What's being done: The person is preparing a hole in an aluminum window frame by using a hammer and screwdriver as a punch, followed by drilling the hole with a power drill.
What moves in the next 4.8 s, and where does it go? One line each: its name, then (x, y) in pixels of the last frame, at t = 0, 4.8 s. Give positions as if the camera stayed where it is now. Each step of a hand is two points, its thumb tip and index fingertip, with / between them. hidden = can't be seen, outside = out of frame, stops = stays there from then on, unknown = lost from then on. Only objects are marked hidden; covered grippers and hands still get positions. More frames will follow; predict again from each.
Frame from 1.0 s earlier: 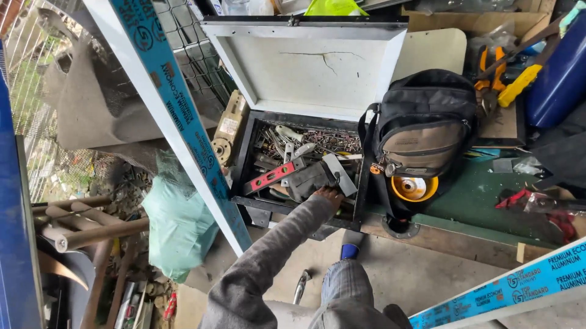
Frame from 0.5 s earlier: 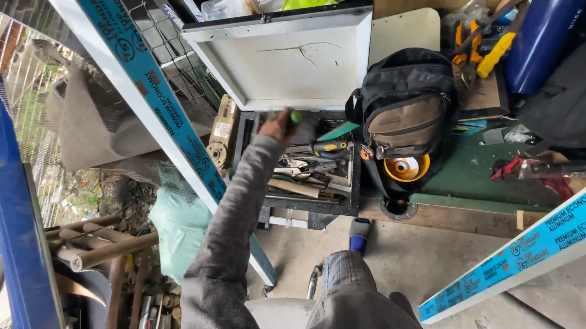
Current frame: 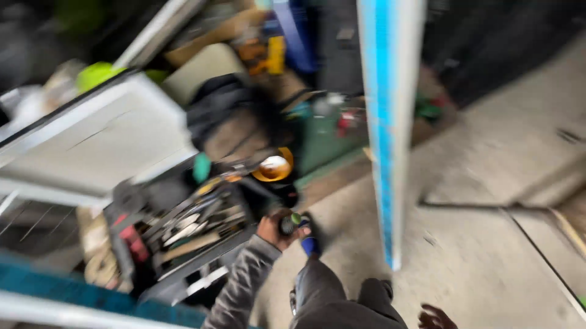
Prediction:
right hand: (430, 317)/(423, 305) outside

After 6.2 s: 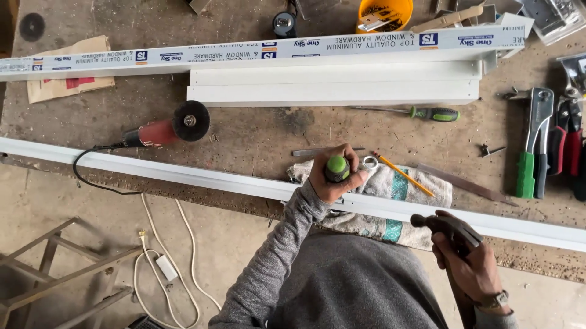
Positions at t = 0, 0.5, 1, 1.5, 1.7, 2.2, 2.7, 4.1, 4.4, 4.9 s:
green and black screwdriver: (336, 171) (353, 169) (355, 174) (353, 177) (349, 180) (356, 182) (352, 182) (341, 190) stops
claw hammer: (451, 233) (431, 229) (449, 240) (402, 176) (431, 183) (425, 185) (415, 191) (456, 215) (453, 214) (449, 211)
left hand: (365, 173)/(352, 172) (375, 187)/(362, 183) (375, 191)/(361, 187) (374, 194)/(372, 189) (370, 195)/(365, 192) (376, 197)/(369, 189) (371, 199)/(364, 196) (363, 202)/(355, 201) stops
right hand: (436, 238)/(438, 213) (420, 231)/(415, 213) (434, 242)/(428, 232) (384, 194)/(392, 165) (404, 193)/(406, 164) (404, 195)/(414, 165) (391, 205)/(405, 189) (437, 230)/(457, 221) (436, 235)/(453, 218) (430, 224)/(446, 217)

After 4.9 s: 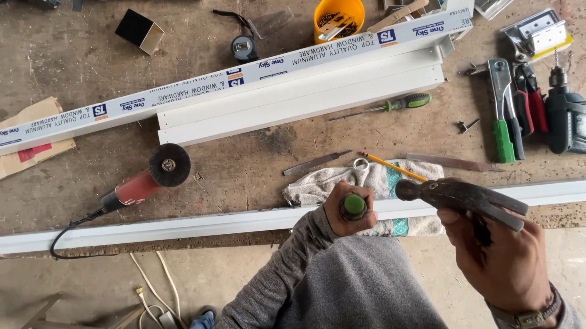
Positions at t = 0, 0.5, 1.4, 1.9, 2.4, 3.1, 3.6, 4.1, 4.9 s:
claw hammer: (462, 201) (454, 201) (454, 226) (418, 232) (444, 237) (432, 232) (433, 231) (433, 231) (436, 235)
left hand: (378, 216)/(367, 216) (382, 218)/(369, 218) (378, 221)/(369, 220) (378, 230)/(369, 223) (374, 227)/(358, 222) (375, 232)/(371, 229) (369, 231)/(357, 209) (373, 227)/(368, 224) (375, 233)/(367, 234)
right hand: (448, 219)/(461, 207) (441, 222)/(456, 205) (437, 231)/(437, 204) (405, 250)/(412, 215) (424, 241)/(426, 215) (415, 240)/(416, 216) stops

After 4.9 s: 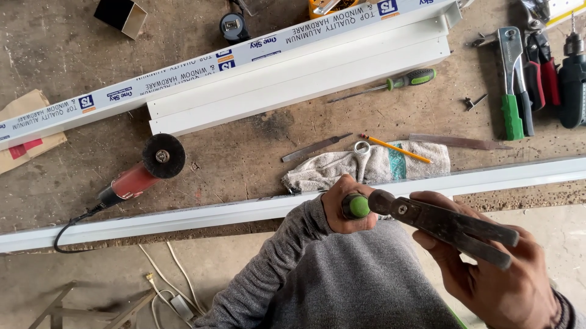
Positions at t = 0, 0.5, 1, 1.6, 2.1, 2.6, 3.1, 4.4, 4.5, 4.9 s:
claw hammer: (443, 225) (414, 227) (464, 224) (452, 224) (460, 240) (438, 233) (474, 242) (438, 220) (462, 237) (486, 269)
left hand: (378, 222)/(370, 223) (376, 231)/(364, 222) (375, 217)/(358, 215) (377, 214)/(364, 215) (379, 226)/(389, 215) (378, 227)/(388, 212) (381, 227)/(375, 224) (376, 219)/(380, 211) (376, 219)/(364, 218) (381, 227)/(374, 221)
right hand: (424, 231)/(422, 201) (398, 246)/(403, 214) (446, 228)/(444, 199) (432, 227)/(433, 205) (433, 238)/(432, 205) (419, 244)/(418, 209) (449, 238)/(448, 201) (414, 230)/(416, 197) (437, 233)/(437, 200) (452, 258)/(452, 219)

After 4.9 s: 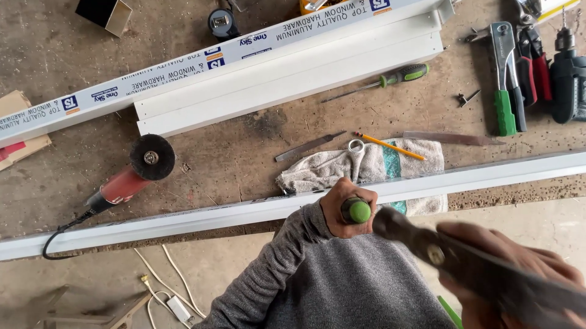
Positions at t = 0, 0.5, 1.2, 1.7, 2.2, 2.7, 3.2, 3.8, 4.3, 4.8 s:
green and black screwdriver: (355, 210) (343, 205) (354, 207) (350, 206) (347, 205) (354, 205) (358, 209) (356, 208) (347, 206) (354, 216)
claw hammer: (481, 272) (422, 227) (449, 261) (464, 250) (452, 252) (465, 237) (480, 274) (455, 291) (477, 248) (417, 243)
left hand: (375, 228)/(368, 223) (369, 221)/(368, 215) (367, 227)/(368, 217) (361, 223)/(356, 196) (370, 222)/(358, 214) (378, 219)/(361, 213) (374, 227)/(366, 218) (376, 221)/(369, 216) (372, 220)/(361, 216) (380, 234)/(368, 223)
right hand: (446, 261)/(446, 221) (398, 237)/(396, 213) (424, 250)/(418, 212) (433, 253)/(426, 229) (423, 253)/(424, 210) (437, 235)/(437, 203) (445, 272)/(437, 228) (439, 291)/(413, 262) (447, 243)/(448, 207) (409, 259)/(409, 222)

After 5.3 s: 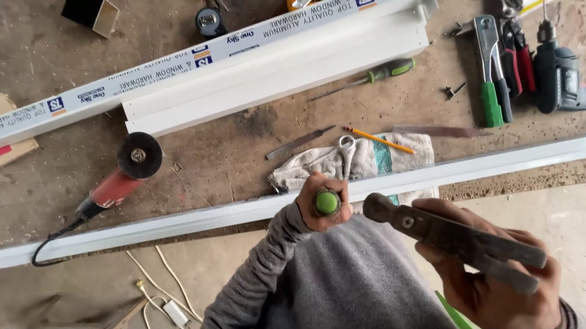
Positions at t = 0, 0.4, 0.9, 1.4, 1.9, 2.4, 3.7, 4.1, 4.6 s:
green and black screwdriver: (326, 202) (333, 201) (341, 200) (345, 202) (343, 200) (340, 200) (340, 204) (331, 207) (336, 209)
claw hammer: (453, 239) (446, 230) (430, 225) (424, 221) (464, 233) (445, 224) (439, 221) (421, 230) (441, 285)
left hand: (351, 209)/(341, 209) (355, 214)/(345, 211) (361, 218)/(350, 209) (366, 218)/(358, 213) (365, 210)/(352, 209) (365, 211)/(353, 209) (362, 215)/(351, 212) (351, 219)/(335, 210) (359, 218)/(351, 218)
right hand: (430, 235)/(429, 201) (422, 231)/(422, 198) (408, 231)/(409, 199) (407, 228)/(404, 199) (435, 228)/(430, 194) (421, 228)/(422, 191) (417, 227)/(419, 196) (405, 245)/(402, 201) (415, 295)/(411, 265)

